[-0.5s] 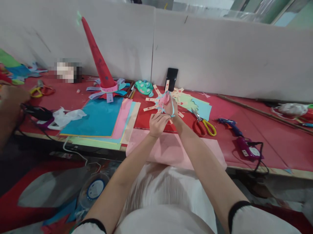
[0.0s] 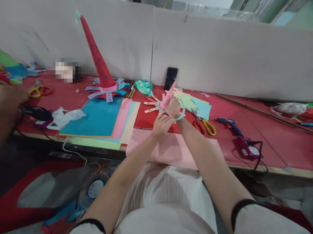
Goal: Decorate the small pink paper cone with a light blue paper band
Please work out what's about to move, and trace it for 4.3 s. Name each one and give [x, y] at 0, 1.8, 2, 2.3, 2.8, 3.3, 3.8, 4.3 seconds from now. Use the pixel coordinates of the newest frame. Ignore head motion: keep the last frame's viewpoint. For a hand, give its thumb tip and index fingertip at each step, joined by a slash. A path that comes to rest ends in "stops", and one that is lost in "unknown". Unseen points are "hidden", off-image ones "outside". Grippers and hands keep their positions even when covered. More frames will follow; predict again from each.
light blue paper band: [179, 112] [170, 113] stops
dark blue glue gun: [230, 124] [229, 123] [236, 119] [243, 98] [199, 105] [195, 111] [190, 112] [189, 113]
left hand: [174, 120]/[175, 121] [169, 114]/[166, 115] stops
right hand: [165, 102]/[171, 94] [231, 126]/[230, 127] [239, 120]/[240, 121] [241, 106]/[244, 104] [193, 113]/[200, 108] [189, 117]/[196, 112] [186, 118]/[191, 112] [186, 119]/[189, 113]

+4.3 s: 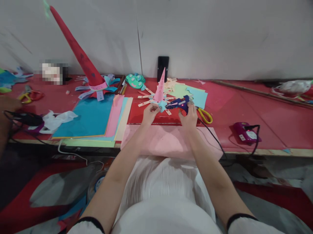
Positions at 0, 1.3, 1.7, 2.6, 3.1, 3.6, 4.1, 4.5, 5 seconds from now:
dark blue glue gun: [180, 103] [182, 102] [182, 102] [183, 102] [195, 93] [208, 102] [220, 109] stops
right hand: [180, 110]/[183, 103] [182, 109]/[186, 102] [180, 108]/[187, 102] [179, 108]/[186, 102] [188, 101]/[197, 97] unknown

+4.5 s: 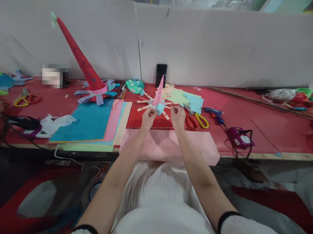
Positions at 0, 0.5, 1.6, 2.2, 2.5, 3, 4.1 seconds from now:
right hand: [173, 107]/[171, 109] [163, 112]/[162, 116] [164, 110]/[162, 111] [163, 111]/[163, 113] [163, 112]/[163, 114] [162, 113]/[162, 114] [158, 116]/[160, 118]

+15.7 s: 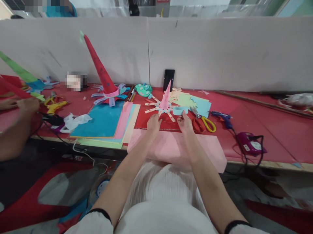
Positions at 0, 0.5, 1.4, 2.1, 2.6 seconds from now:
small pink paper cone with radiating strips: [165, 102] [165, 102] [165, 103] [164, 114] [163, 117]
light blue paper band: [179, 111] [182, 112] [186, 109] [183, 109] [180, 111]
left hand: [161, 119]/[160, 115] [162, 114]/[162, 115] [159, 115]/[162, 115] [158, 135]/[162, 133] [160, 136]/[161, 135]
right hand: [182, 110]/[183, 114] [186, 109]/[186, 114] [193, 106]/[192, 111] [188, 108]/[186, 113] [187, 108]/[185, 113]

